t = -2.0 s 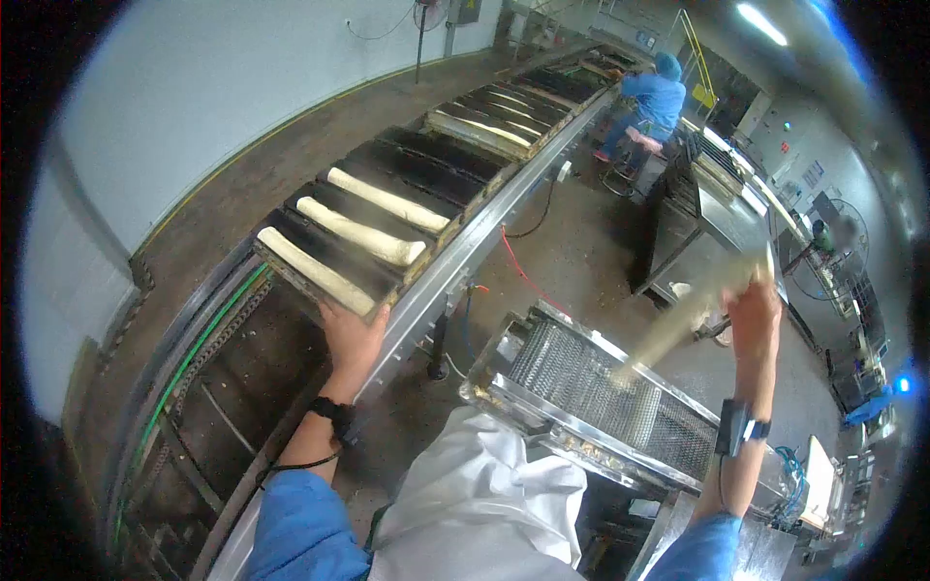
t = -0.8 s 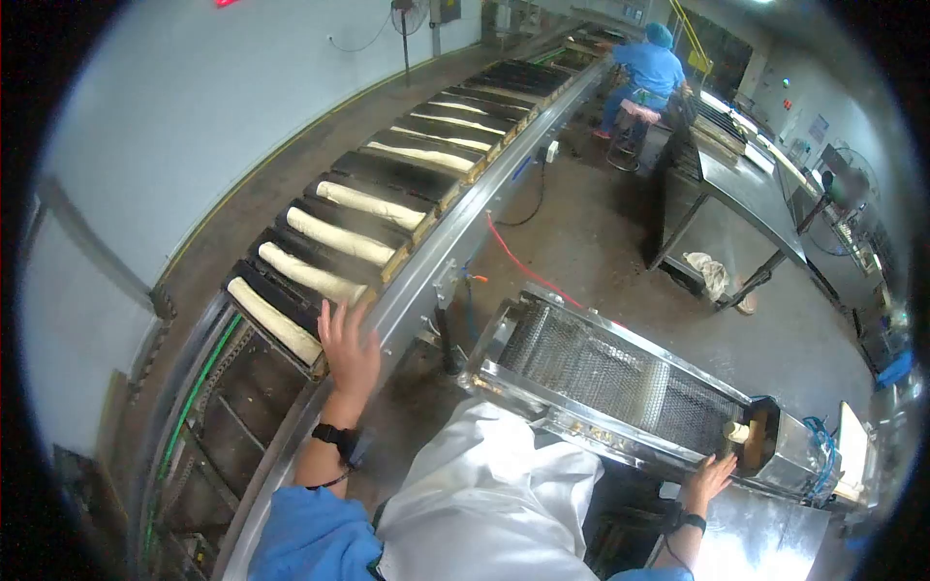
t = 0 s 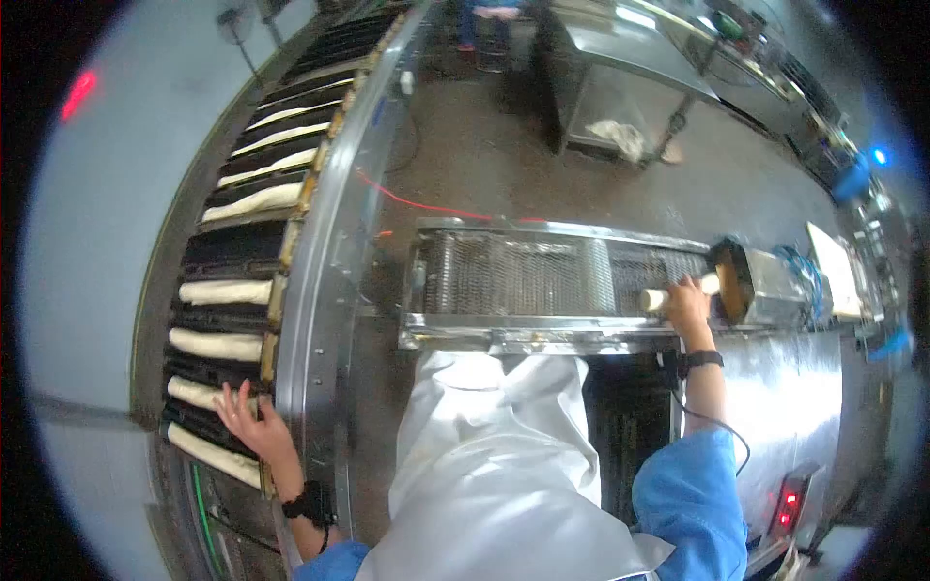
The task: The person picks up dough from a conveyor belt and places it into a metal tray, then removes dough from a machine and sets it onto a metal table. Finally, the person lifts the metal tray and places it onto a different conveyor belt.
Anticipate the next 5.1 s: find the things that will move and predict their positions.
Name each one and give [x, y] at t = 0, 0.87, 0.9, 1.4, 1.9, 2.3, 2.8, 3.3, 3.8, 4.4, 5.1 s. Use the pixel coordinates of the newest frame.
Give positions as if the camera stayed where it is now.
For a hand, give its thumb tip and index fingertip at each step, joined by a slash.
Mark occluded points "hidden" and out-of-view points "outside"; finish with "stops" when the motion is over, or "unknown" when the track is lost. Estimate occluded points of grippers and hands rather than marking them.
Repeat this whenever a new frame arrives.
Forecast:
dough log: [225, 292] [225, 292] [225, 292] [220, 345] [205, 313] [205, 313] [205, 313] [205, 313] [205, 313] [205, 313] hidden
dough log: [680, 293] [335, 204] [291, 220] [215, 285] [215, 285] [215, 285] [215, 285] [215, 285] [215, 285] [215, 285] hidden
dough log: hidden hidden hidden [694, 197] [694, 197] [694, 197] [694, 197] [648, 145] [607, 120] [403, 13] [326, 99]
dough log: hidden hidden hidden hidden hidden hidden hidden hidden hidden outside [624, 95]
left hand: [257, 399]/[245, 385] [218, 344]/[199, 327] [213, 342]/[195, 325] [188, 331]/[176, 336] [177, 315]/[164, 314] [333, 130]/[329, 116] [435, 128]/[437, 115] [394, 69]/[381, 60] [386, 71]/[352, 78] [378, 80]/[351, 84] [373, 77]/[343, 87]
right hand: [674, 299]/[672, 291] [356, 271]/[367, 142] [296, 296]/[307, 148] [466, 261]/[456, 233] [496, 212]/[482, 197] [545, 198]/[535, 185] [615, 118]/[618, 108] [600, 96]/[593, 88] [552, 88]/[560, 77] outside [598, 101]/[592, 89]

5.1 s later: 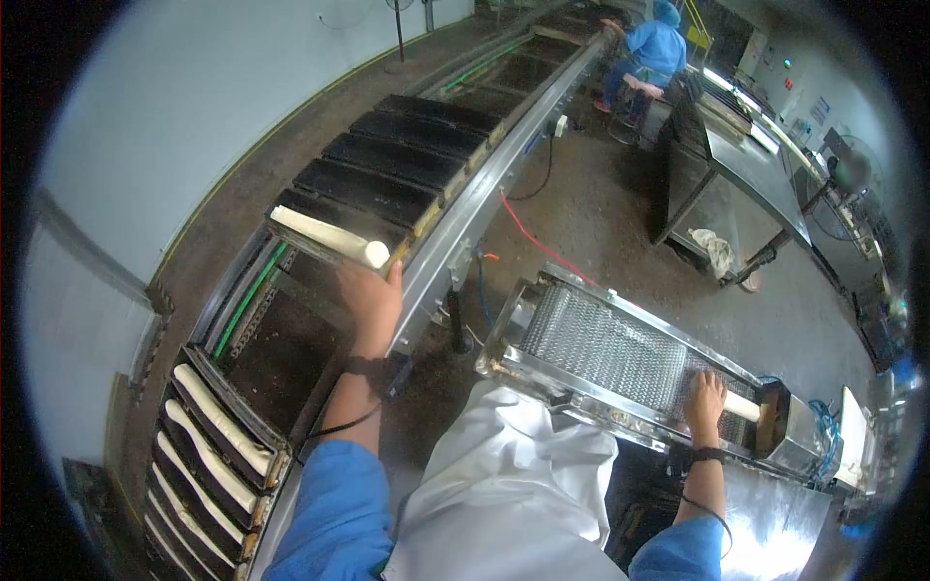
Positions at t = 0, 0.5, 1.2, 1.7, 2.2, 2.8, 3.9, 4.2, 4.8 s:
dough log: [729, 402] [709, 391] [375, 185] [372, 205] stops
dough log: hidden hidden hidden [750, 402] [750, 402] [736, 386] [666, 388] [641, 221] [429, 186]
black five-slot metal tray: [389, 177] [385, 177] [383, 175] [397, 173] [409, 174] [408, 170] [405, 179] [391, 173] [400, 173]
left hand: [395, 261]/[343, 259] [396, 265]/[351, 264] [394, 263]/[344, 260] [391, 266]/[348, 265] [396, 261]/[355, 267] [395, 263]/[356, 265] [407, 266]/[364, 268] [399, 266]/[349, 265] [400, 265]/[349, 265]
right hand: [695, 397]/[700, 374] [682, 379]/[685, 367] [655, 235]/[641, 150] [705, 401]/[730, 408] [716, 410]/[741, 402] [699, 382]/[714, 361] [621, 358]/[641, 339] [677, 184]/[676, 161] [670, 354]/[678, 314]

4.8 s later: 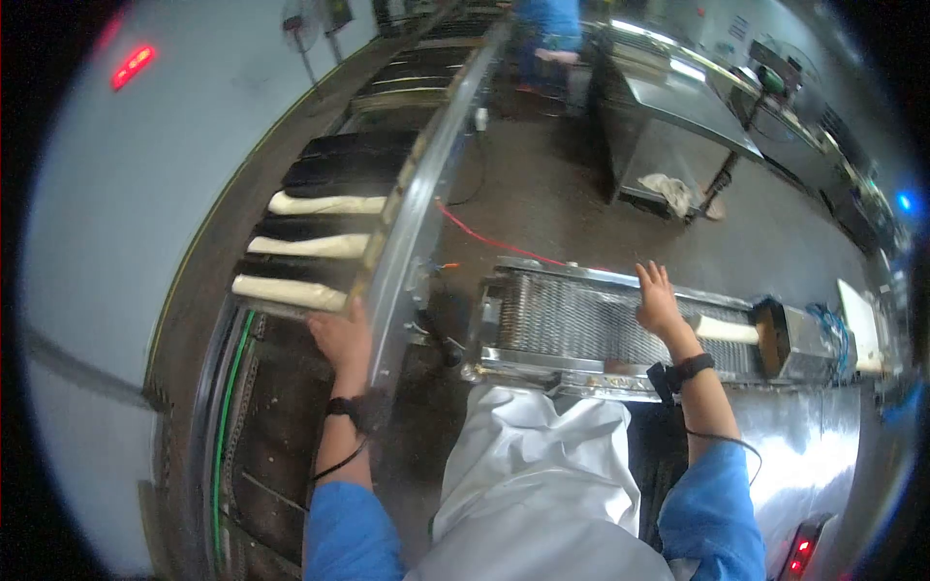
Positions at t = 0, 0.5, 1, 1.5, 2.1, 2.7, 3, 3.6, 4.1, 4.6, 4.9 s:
dough log: [722, 330] [724, 334] [642, 231] [365, 191] [365, 191] [365, 191] [365, 191] [279, 299] [525, 220] stops
dough log: hidden hidden hidden [754, 328] [754, 328] [742, 317] [720, 321] [566, 153] [282, 271] [482, 183] [482, 183]
black five-slot metal tray: [331, 211] [366, 209] [325, 216] [331, 222] [365, 220] [346, 237] [247, 377] stops
left hand: [355, 299]/[309, 312] [352, 301]/[307, 312] [357, 301]/[310, 313] [353, 309]/[303, 326] [325, 345]/[295, 353] [287, 378]/[236, 383] [346, 291]/[308, 270] [328, 307]/[316, 274] [294, 287]/[260, 277] [343, 266]/[328, 242] [486, 306]/[493, 281]
right hand: [645, 305]/[641, 264] [682, 359]/[682, 344] [650, 195]/[652, 176] [589, 290]/[596, 245] [710, 335]/[735, 331] [707, 317]/[706, 306] [693, 335]/[694, 322] [688, 165]/[635, 108] [667, 300]/[666, 270] [747, 384]/[760, 374] [723, 319]/[724, 298]

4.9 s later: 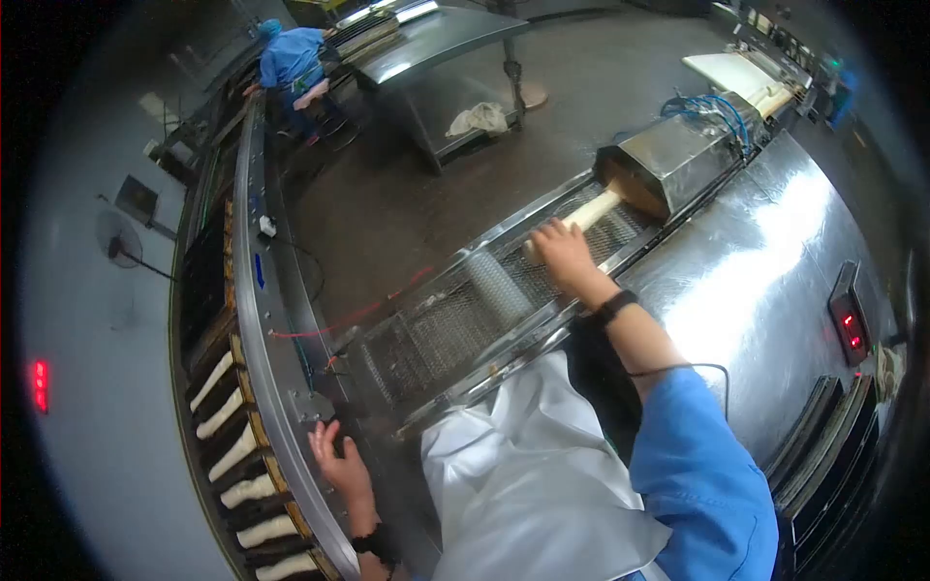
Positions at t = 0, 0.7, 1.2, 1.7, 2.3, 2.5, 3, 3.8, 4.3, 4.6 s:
dough log: [575, 222] [688, 298] [768, 283] [794, 162] stops
dough log: hidden hidden hidden [549, 243] [549, 243] [549, 243] [549, 243] [525, 276] [315, 548] outside
left hand: [346, 443]/[334, 426] [582, 345]/[594, 328] [676, 378]/[696, 333] [681, 356]/[718, 309] [678, 344]/[718, 304] [676, 343]/[713, 304] [649, 328]/[665, 304] [518, 318]/[503, 303] outside/[293, 577] outside
right hand: [551, 254]/[537, 235] [747, 371]/[750, 351] [796, 249]/[796, 241] [756, 147]/[753, 164] [742, 142]/[750, 147] [727, 157]/[742, 146] [681, 270]/[698, 240] [665, 287]/[682, 257] [662, 288]/[676, 261] [659, 285]/[670, 263]

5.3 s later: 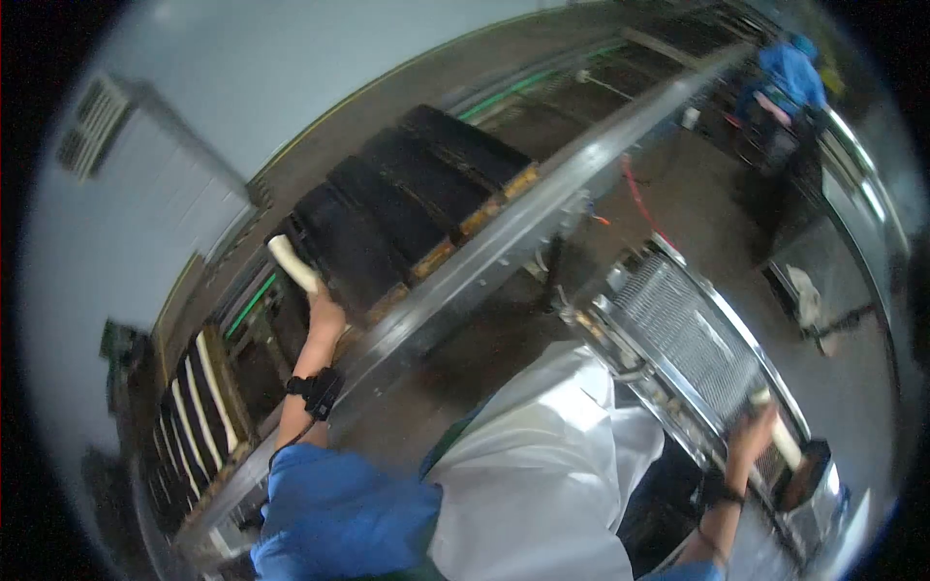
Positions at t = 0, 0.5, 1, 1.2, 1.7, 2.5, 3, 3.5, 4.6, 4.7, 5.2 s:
dough log: [302, 273] [397, 202] [466, 167] [472, 148] [392, 316] stops
dough log: [777, 428] [765, 414] [739, 407] [750, 365] [509, 114] [471, 137] [457, 139] [435, 149] [419, 253] [442, 273] [421, 310]
dough log: hidden hidden hidden [838, 386] [838, 386] [786, 437] [810, 289] [405, 195] [405, 195] [405, 195] [342, 233]
black five-slot metal tray: [400, 215] [484, 154] [518, 136] [511, 123] [501, 123] [519, 121] [497, 119] [479, 132] [405, 192] stops
left hand: [326, 301]/[316, 279] [455, 200]/[423, 186] [517, 193]/[478, 160] [527, 186]/[486, 154] [523, 182]/[463, 139] [529, 183]/[519, 170] [525, 185]/[515, 173] [501, 205]/[489, 191] [366, 256]/[367, 250] [354, 252]/[347, 247] [352, 235]/[339, 231]
right hand: [748, 412]/[772, 400] [732, 387]/[736, 369] [702, 388]/[717, 377] [740, 315]/[753, 305] [702, 169]/[703, 115] [754, 430]/[769, 400] [848, 271]/[844, 262] [754, 295]/[768, 270] [790, 453]/[802, 443] [785, 453]/[791, 446] [774, 445]/[778, 438]

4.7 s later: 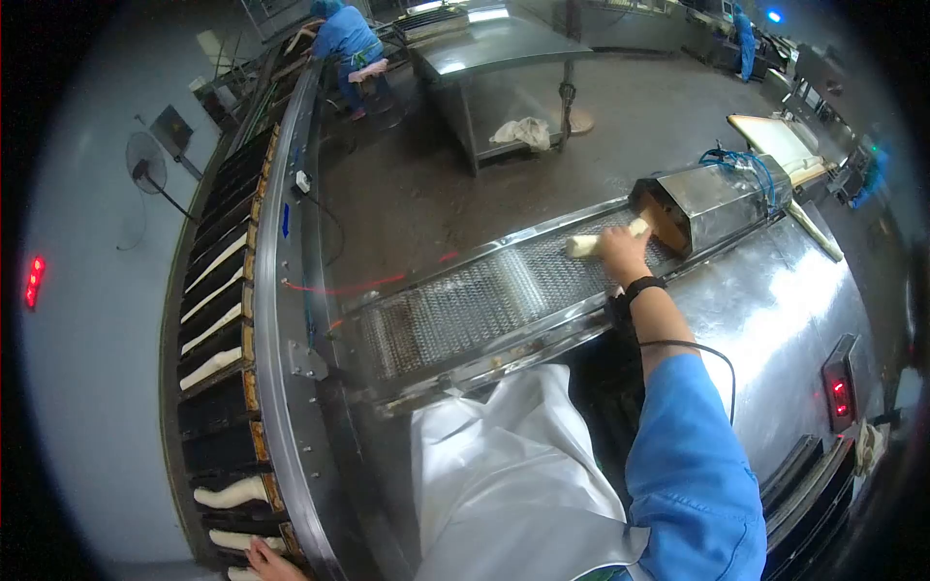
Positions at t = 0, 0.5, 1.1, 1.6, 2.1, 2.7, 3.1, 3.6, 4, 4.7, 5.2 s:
dough log: [244, 540] [252, 564] [252, 564] [252, 564] [252, 564] [252, 564] [252, 564] [252, 564] hidden hidden hidden
dough log: [231, 494] [246, 535] [251, 578] outside [250, 566] [242, 525] [241, 503] [240, 501] [241, 487] [240, 467] [246, 454]
dough log: [607, 240] [595, 257] [812, 235] [812, 311] stops
dough log: hidden hidden hidden [645, 231] [617, 223] [608, 261] [469, 280] [371, 326] [731, 307] [792, 294] [792, 294]
dough log: hidden hidden hidden hidden hidden hidden hidden hidden [627, 262] [597, 261] [585, 280]
black five-slot metal tray: [232, 487] [232, 487] [247, 547] [250, 552] [246, 539] [251, 515] [250, 501] [251, 497] [240, 462] [242, 444] [239, 426]
left hand: [256, 541]/[253, 541] [250, 530]/[247, 533] [280, 560]/[280, 575] [282, 577]/outside [267, 551]/[278, 564] [266, 496]/[271, 510] [266, 470]/[270, 489] [263, 460]/[268, 479] [263, 443]/[274, 468] [263, 421]/[270, 449] [260, 410]/[257, 426]
right hand: [612, 249]/[609, 238] [587, 270]/[583, 261] [829, 204]/[841, 203] [647, 254]/[648, 242] [615, 243]/[601, 214] [603, 277]/[598, 265] [470, 285]/[463, 263] [417, 281]/[404, 274] [753, 262]/[749, 254] [595, 268]/[591, 249] [567, 303]/[563, 292]

